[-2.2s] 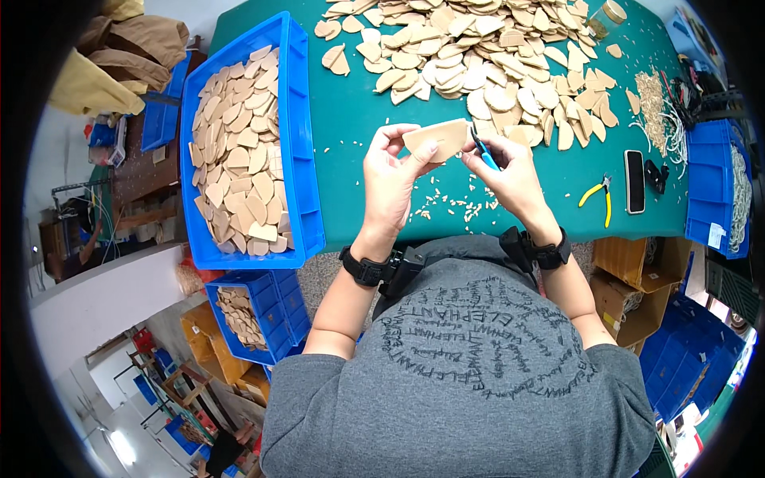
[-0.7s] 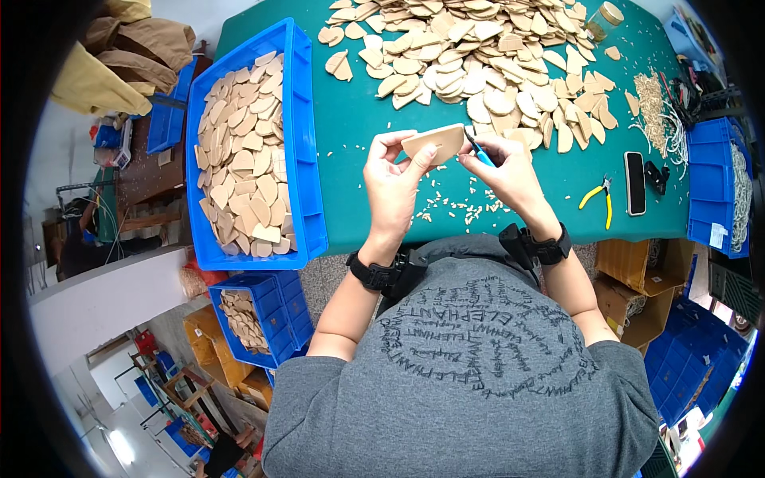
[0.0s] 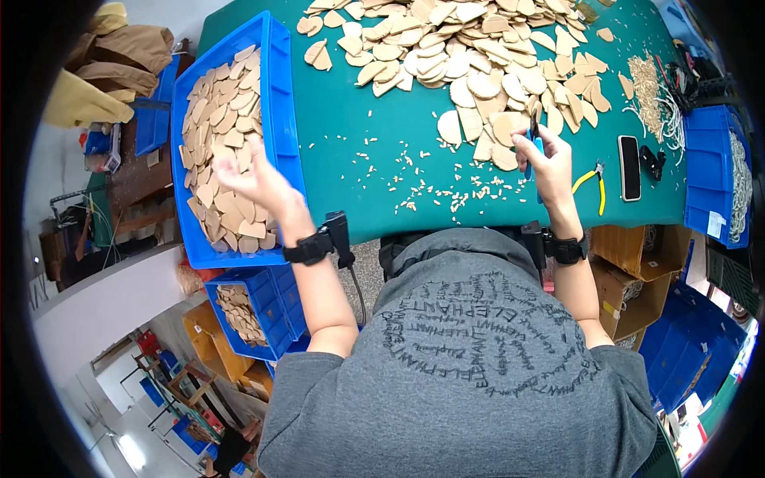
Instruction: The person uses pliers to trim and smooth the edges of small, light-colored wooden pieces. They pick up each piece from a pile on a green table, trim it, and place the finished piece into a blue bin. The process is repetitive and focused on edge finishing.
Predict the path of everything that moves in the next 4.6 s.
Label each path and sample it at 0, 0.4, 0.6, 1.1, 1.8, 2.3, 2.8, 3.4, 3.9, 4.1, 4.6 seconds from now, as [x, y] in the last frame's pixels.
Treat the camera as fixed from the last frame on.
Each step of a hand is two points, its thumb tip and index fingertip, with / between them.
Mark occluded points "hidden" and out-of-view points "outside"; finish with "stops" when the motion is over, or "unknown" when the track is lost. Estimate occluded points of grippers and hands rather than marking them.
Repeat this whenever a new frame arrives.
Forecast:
blue-handled cutting pliers: [531, 141] [567, 168] [553, 170] [504, 159] [464, 171] [451, 176] [536, 151] [520, 153] [520, 141] [517, 140] [535, 138]
half-round wooden piece: [504, 157] [510, 159] [499, 147] [473, 160] [405, 190] [378, 197] hidden hidden hidden hidden hidden
half-round wooden piece: [449, 128] [449, 128] [449, 128] [449, 128] [449, 128] [449, 128] [447, 127] [477, 127] [485, 130] [484, 131] [285, 131]
left hand: [250, 138]/[221, 152] [499, 158]/[491, 145] [493, 154]/[492, 153] [461, 150]/[459, 139] [428, 165]/[424, 153] [410, 172]/[408, 162] [456, 130]/[429, 112] [481, 126]/[468, 118] [490, 127]/[471, 123] [490, 127]/[469, 124] [278, 138]/[282, 125]
right hand: [514, 136]/[514, 136] [549, 166]/[548, 164] [537, 171]/[537, 171] [486, 164]/[484, 159] [449, 183]/[450, 172] [437, 186]/[439, 183] [517, 154]/[516, 153] [506, 158]/[504, 150] [505, 146]/[504, 139] [505, 145]/[503, 140] [518, 142]/[518, 142]

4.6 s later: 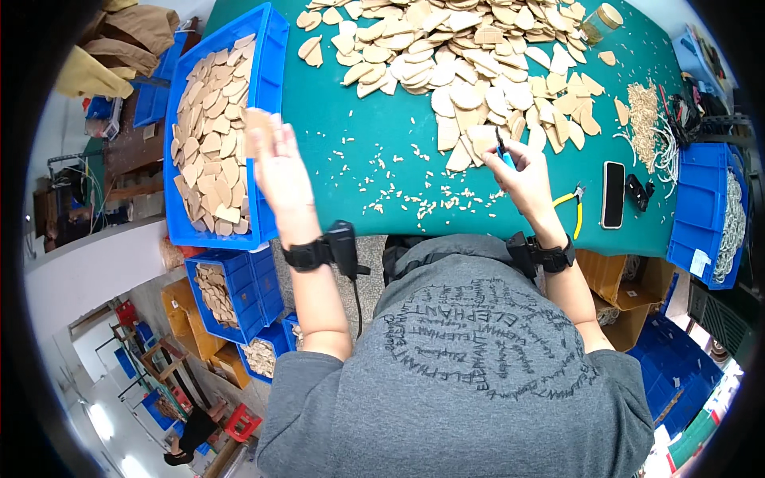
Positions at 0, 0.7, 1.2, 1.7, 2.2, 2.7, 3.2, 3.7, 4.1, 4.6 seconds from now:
blue-handled cutting pliers: [504, 154] [527, 172] [504, 152] [505, 150] [502, 152] [511, 160] [516, 183] [502, 174] [498, 171] [495, 170]
half-round wooden piece: hidden [452, 102] [461, 130] [460, 138] [457, 140] [252, 116] hidden hidden hidden hidden
half-round wooden piece: [443, 102] [443, 102] [443, 102] [443, 102] [443, 102] [443, 102] [434, 105] [463, 157] stops
left hand: [252, 135]/[259, 121] [447, 97]/[437, 91] [446, 134]/[434, 122] [448, 144]/[434, 129] [443, 147]/[432, 133] [287, 126]/[281, 127] [429, 111]/[418, 114] [465, 159]/[458, 138] stops
right hand: [486, 157]/[486, 157] [511, 172]/[512, 171] [487, 153]/[486, 146] [490, 154]/[488, 147] [486, 155]/[485, 148] [491, 161]/[493, 162] [503, 184]/[502, 181] [484, 177]/[481, 176] [481, 173]/[479, 167] [479, 172]/[479, 166]

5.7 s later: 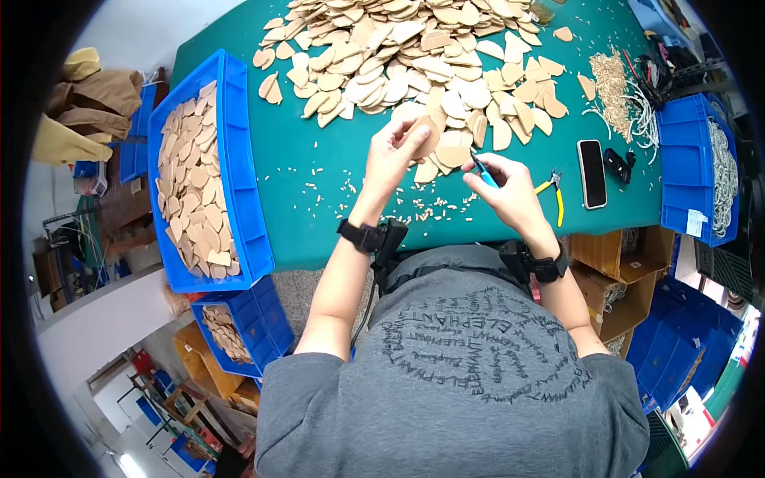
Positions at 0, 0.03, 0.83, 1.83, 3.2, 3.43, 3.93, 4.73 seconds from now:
blue-handled cutting pliers: [484, 173] [480, 171] [458, 172] [442, 173] [459, 178] [458, 176] [463, 169] [476, 167]
half-round wooden piece: [421, 136] [421, 144] [413, 173] [395, 178] hidden hidden hidden hidden
half-round wooden piece: hidden hidden hidden hidden [391, 148] [405, 161] [413, 170] [293, 167]
left hand: [424, 128]/[422, 121] [426, 137]/[425, 128] [426, 168]/[421, 152] [406, 174]/[405, 159] [399, 155]/[395, 142] [409, 163]/[399, 158] [425, 175]/[408, 166] [293, 166]/[294, 164]
right hand: [466, 178]/[467, 171] [464, 177]/[464, 169] [441, 179]/[442, 165] [430, 183]/[432, 181] [441, 184]/[441, 178] [439, 180]/[439, 171] [447, 176]/[446, 163] [458, 174]/[458, 169]

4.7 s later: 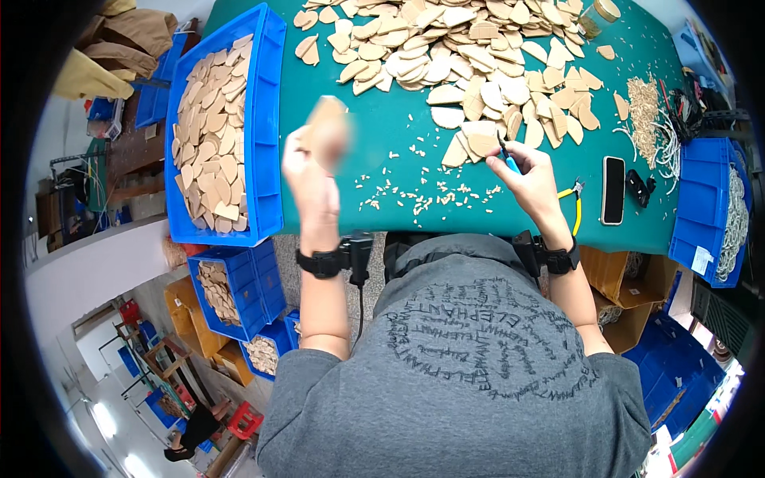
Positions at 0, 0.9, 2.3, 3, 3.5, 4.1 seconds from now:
blue-handled cutting pliers: [508, 158] [508, 158] [475, 168] [522, 175] [497, 163] [487, 165]
half-round wooden piece: [447, 116] [445, 113] [426, 165] hidden hidden hidden
half-round wooden piece: [445, 94] [445, 94] [445, 94] [449, 117] [442, 146] [439, 160]
left hand: [326, 125]/[325, 124] [434, 112]/[436, 110] [441, 174]/[442, 147] [452, 130]/[446, 106] [446, 140]/[443, 126] [445, 162]/[443, 142]
right hand: [490, 161]/[489, 157] [491, 160]/[491, 154] [459, 175]/[462, 172] [503, 178]/[505, 175] [480, 165]/[481, 162] [469, 172]/[469, 157]

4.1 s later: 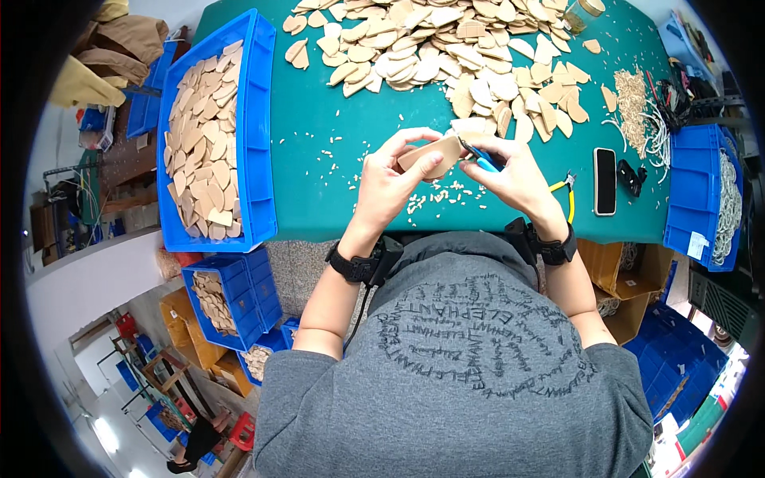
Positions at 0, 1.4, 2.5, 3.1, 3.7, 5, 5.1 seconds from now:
blue-handled cutting pliers: [480, 159] [534, 167] [474, 153] [461, 159] [518, 154] [480, 154] [478, 153]
half-round wooden piece: hidden [465, 140] [426, 155] [418, 155] hidden hidden hidden
half-round wooden piece: hidden hidden hidden hidden [461, 152] [442, 148] [439, 148]
left hand: [439, 156]/[437, 136] [463, 134]/[454, 131] [434, 151]/[435, 126] [428, 154]/[432, 131] [389, 110]/[377, 101] [445, 145]/[442, 130] [442, 145]/[440, 130]
right hand: [463, 165]/[462, 151] [515, 168]/[515, 164] [457, 162]/[458, 143] [449, 169]/[448, 153] [498, 154]/[498, 148] [466, 161]/[467, 154] [463, 162]/[464, 155]

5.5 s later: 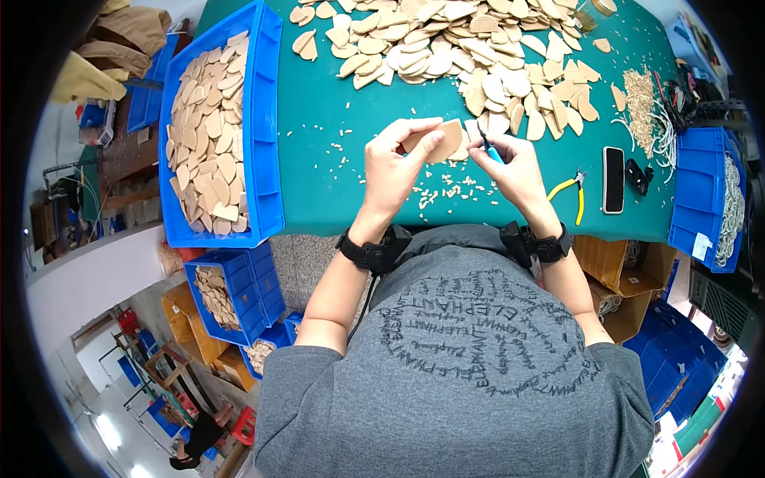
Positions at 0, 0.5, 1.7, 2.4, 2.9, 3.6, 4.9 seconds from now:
blue-handled cutting pliers: [490, 149] [533, 157] [503, 147] [491, 151] [487, 150] [492, 150] [493, 140]
half-round wooden piece: hidden [458, 146] [462, 148] [445, 151] [439, 151] [443, 145] [444, 168]
left hand: [438, 136]/[434, 121] [463, 127]/[441, 107] [451, 157]/[458, 131] [430, 162]/[441, 135] [426, 163]/[435, 135] [425, 158]/[433, 132] [428, 181]/[434, 148]
right hand: [474, 151]/[471, 144] [515, 157]/[514, 154] [490, 159]/[489, 143] [475, 160]/[475, 142] [470, 159]/[471, 140] [484, 157]/[478, 133] [463, 152]/[444, 144]

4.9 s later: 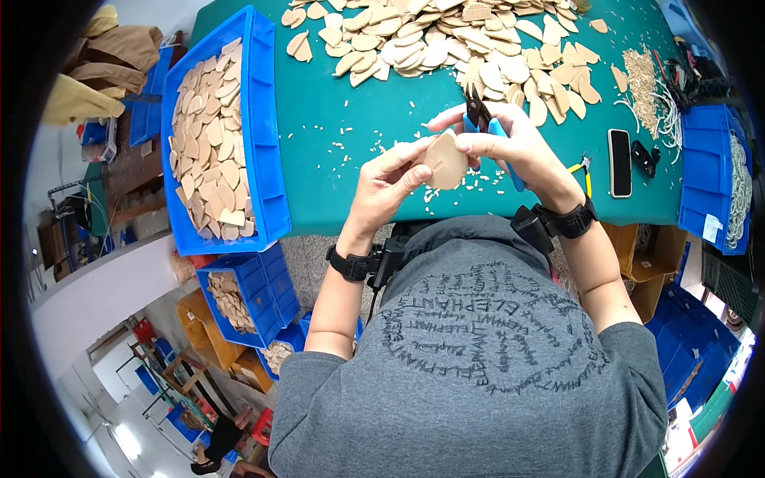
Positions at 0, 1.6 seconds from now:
blue-handled cutting pliers: [490, 128] [488, 157]
left hand: [429, 174]/[432, 140] [415, 166]/[417, 142]
right hand: [459, 142]/[441, 135] [486, 158]/[479, 135]

